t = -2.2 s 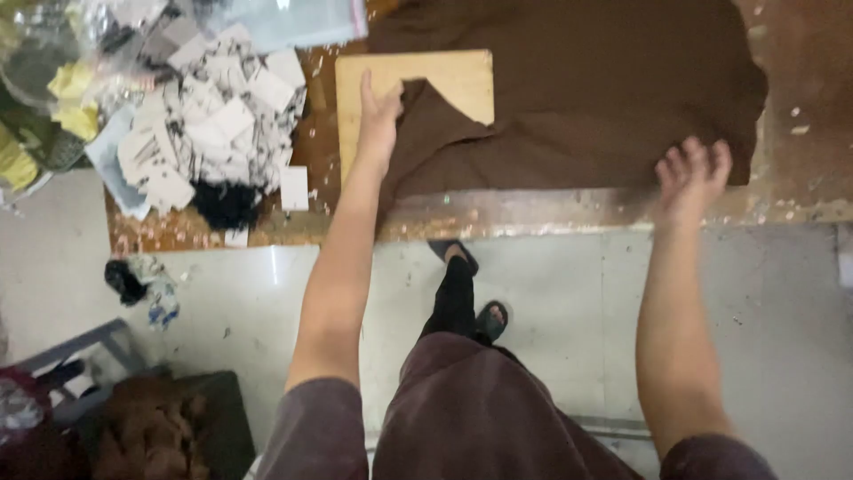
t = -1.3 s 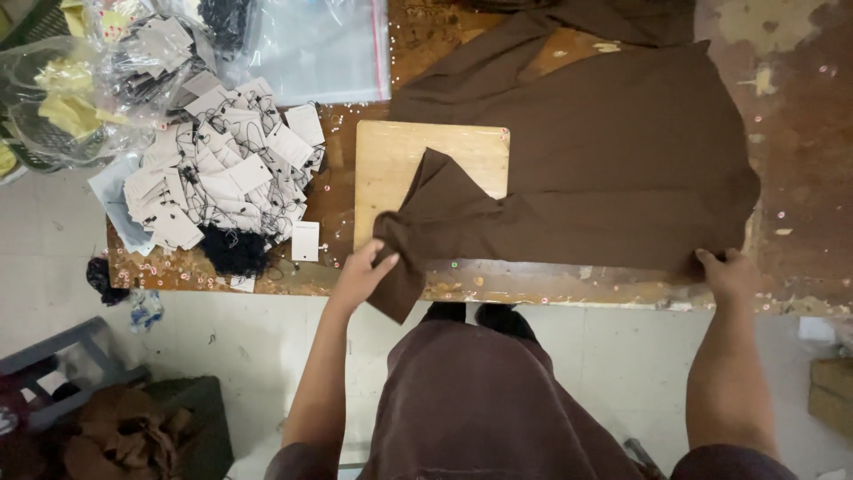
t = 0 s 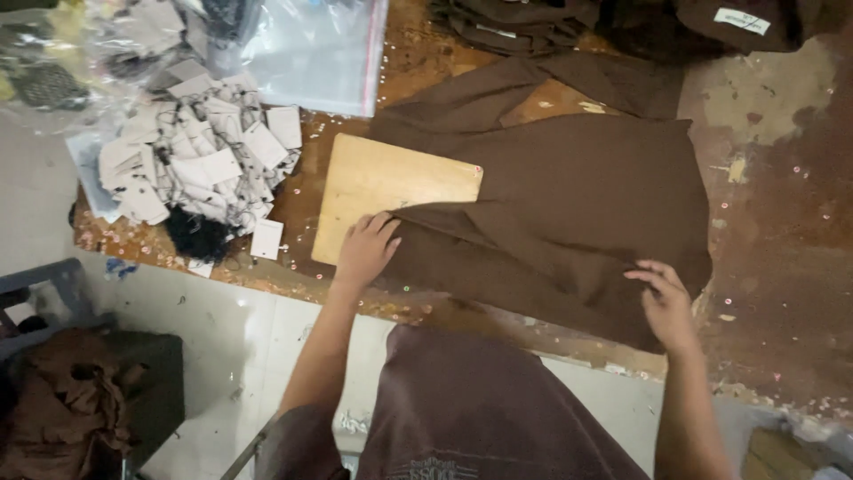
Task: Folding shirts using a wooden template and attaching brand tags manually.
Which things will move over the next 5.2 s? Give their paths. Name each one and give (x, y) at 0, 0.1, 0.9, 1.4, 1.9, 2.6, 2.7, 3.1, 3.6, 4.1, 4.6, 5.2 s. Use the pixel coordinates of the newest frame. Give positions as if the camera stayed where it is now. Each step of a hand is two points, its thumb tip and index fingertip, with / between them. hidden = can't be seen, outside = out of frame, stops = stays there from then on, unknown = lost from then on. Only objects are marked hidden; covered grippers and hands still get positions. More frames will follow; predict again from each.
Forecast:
brown long-sleeved shirt: (546, 213) (551, 204) (544, 215) (543, 200) (538, 201) (505, 234) (502, 233) (498, 260) (481, 260) (484, 250) (533, 262) (530, 262)
left hand: (396, 241)/(396, 222) (400, 236)/(401, 218) (394, 238)/(396, 221) (400, 162)/(394, 148) (412, 134)/(406, 125) (384, 206)/(388, 202) (382, 201)/(385, 204) (379, 194)/(389, 213) (386, 241)/(395, 229) (401, 255)/(394, 235) (545, 306)/(534, 272) (651, 355)/(659, 326)
right hand: (650, 294)/(629, 277) (638, 274)/(617, 264) (649, 265)/(650, 259) (644, 196)/(654, 185) (675, 192)/(686, 179) (596, 132)/(591, 111) (585, 125)/(580, 100) (530, 352)/(527, 339) (502, 144)/(506, 133) (423, 187)/(434, 157) (706, 271)/(729, 245) (677, 243)/(683, 223)

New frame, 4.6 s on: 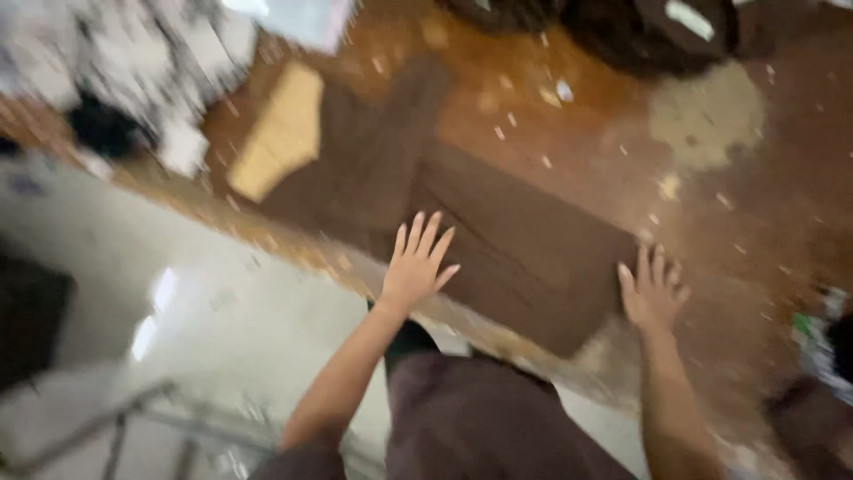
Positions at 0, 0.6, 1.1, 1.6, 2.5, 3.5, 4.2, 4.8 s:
brown long-sleeved shirt: (453, 220) (454, 230) (440, 230) (413, 211) (349, 169) (371, 207) (377, 198) (328, 173)
wooden folding board: (280, 131) (280, 131) (280, 131) (280, 131) (280, 131) (456, 252) (574, 246) (568, 201)
left hand: (457, 271)/(452, 231) (559, 356)/(571, 326) (491, 310)/(492, 316) (502, 336)/(487, 296) (258, 199)/(258, 207) (351, 298)/(346, 294) (376, 286)/(375, 284) (299, 254)/(298, 253)
right hand: (621, 269)/(646, 249) (600, 243)/(610, 227) (584, 299)/(577, 279) (537, 263)/(516, 257) (359, 116)/(370, 95) (454, 271)/(458, 270) (633, 303)/(637, 305) (295, 196)/(305, 157)

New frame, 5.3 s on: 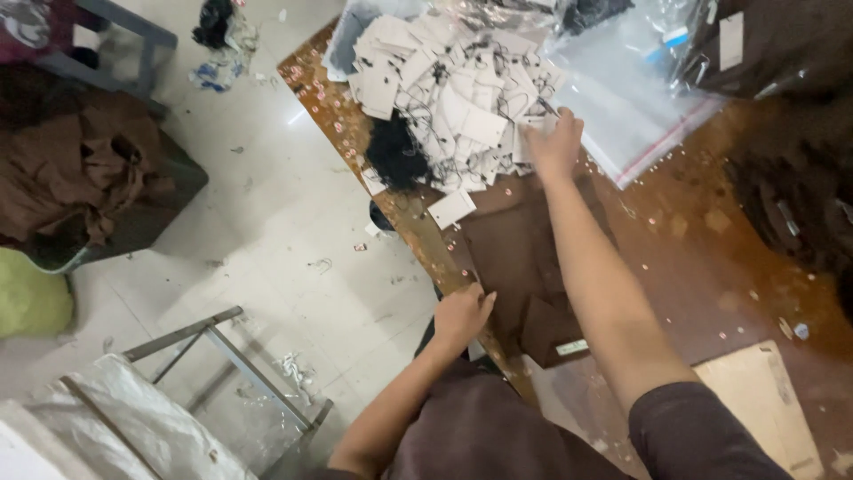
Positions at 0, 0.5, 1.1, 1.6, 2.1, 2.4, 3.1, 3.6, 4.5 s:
brown long-sleeved shirt: (533, 273) (533, 273) (533, 273) (533, 273) (533, 273) (533, 273) (533, 273) (553, 284) (559, 326)
white brand tag: (536, 137) (545, 213) (577, 424) (580, 438) (584, 448) (599, 450) (595, 425) (655, 422) (631, 417)
left hand: (493, 297)/(480, 305) (492, 301)/(486, 296) (584, 419)/(587, 410) (589, 426)/(583, 414) (589, 444)/(579, 430) (590, 454)/(576, 443) (600, 426)/(595, 412) (577, 391)/(578, 373) (585, 410)/(585, 407)
right hand: (525, 133)/(558, 110) (562, 203)/(563, 199) (614, 430)/(611, 426) (627, 455)/(626, 430) (601, 434)/(597, 433) (615, 428)/(611, 428) (592, 405)/(586, 398) (623, 419)/(619, 399) (584, 406)/(585, 416)

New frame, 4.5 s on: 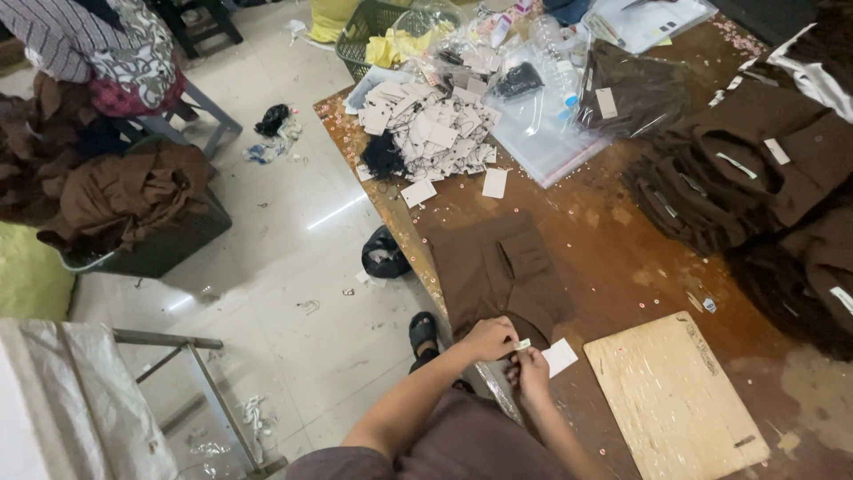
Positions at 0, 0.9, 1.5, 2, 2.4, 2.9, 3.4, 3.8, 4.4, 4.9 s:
white brand tag: (558, 356) (551, 364) (537, 366) (527, 368) (534, 374) (526, 376) (521, 374) (515, 371) (515, 367) (522, 345)
left hand: (515, 342)/(517, 347) (515, 342)/(515, 343) (499, 299)/(501, 302) (513, 311)/(515, 294) (521, 338)/(532, 320) (520, 340)/(533, 321) (518, 339)/(532, 323) (522, 338)/(528, 317) (508, 342)/(510, 332) (488, 332)/(492, 322)
right hand: (519, 351)/(518, 357) (512, 359)/(511, 357) (523, 372)/(520, 369) (524, 377)/(525, 370) (534, 354)/(533, 349) (526, 345)/(526, 342) (525, 344)/(525, 340) (525, 346)/(523, 341) (524, 353)/(542, 350) (536, 345)/(538, 336)

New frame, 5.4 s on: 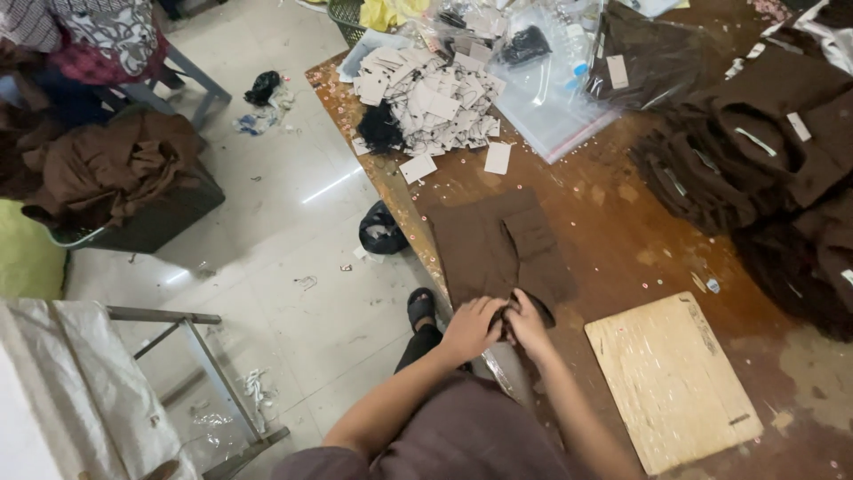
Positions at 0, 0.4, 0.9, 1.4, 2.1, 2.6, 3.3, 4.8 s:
brown long-sleeved shirt: (500, 260) (503, 227) (504, 204) (491, 225) (709, 122) (699, 163) stops
white brand tag: (517, 282) (510, 248) (510, 248) (510, 248) (704, 96) (790, 107) hidden hidden
left hand: (499, 324)/(504, 304) (485, 303)/(495, 282) (481, 282)/(490, 260) (477, 266)/(451, 246) (681, 95)/(663, 52) (750, 68)/(715, 66) (435, 343)/(427, 316) outside
right hand: (506, 311)/(513, 290) (539, 328)/(534, 307) (523, 323)/(521, 307) (552, 242)/(567, 240) (779, 94)/(799, 121) outside (442, 342)/(436, 315) outside

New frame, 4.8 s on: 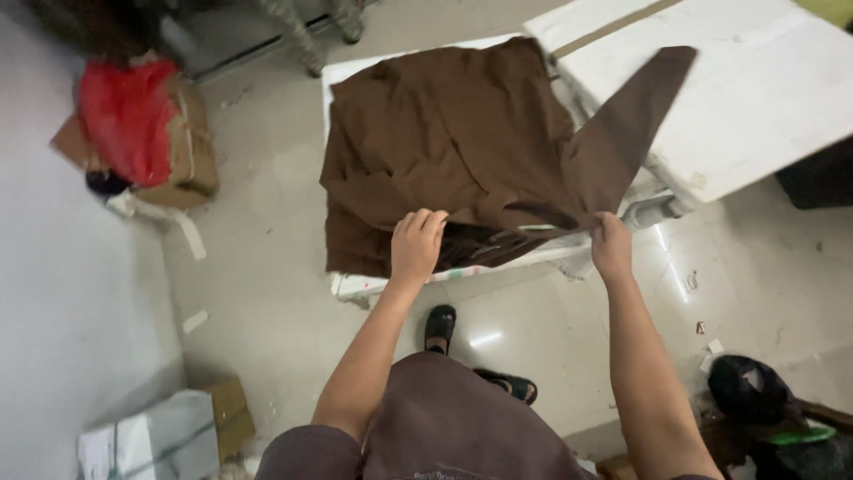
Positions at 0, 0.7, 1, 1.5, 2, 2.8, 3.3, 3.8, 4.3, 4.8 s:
brown long-sleeved shirt: (460, 140) outside outside outside outside outside outside outside outside outside
left hand: (443, 222)/(444, 216) outside outside outside outside outside outside outside outside outside
right hand: (600, 223)/(596, 214) outside outside outside outside outside outside unknown

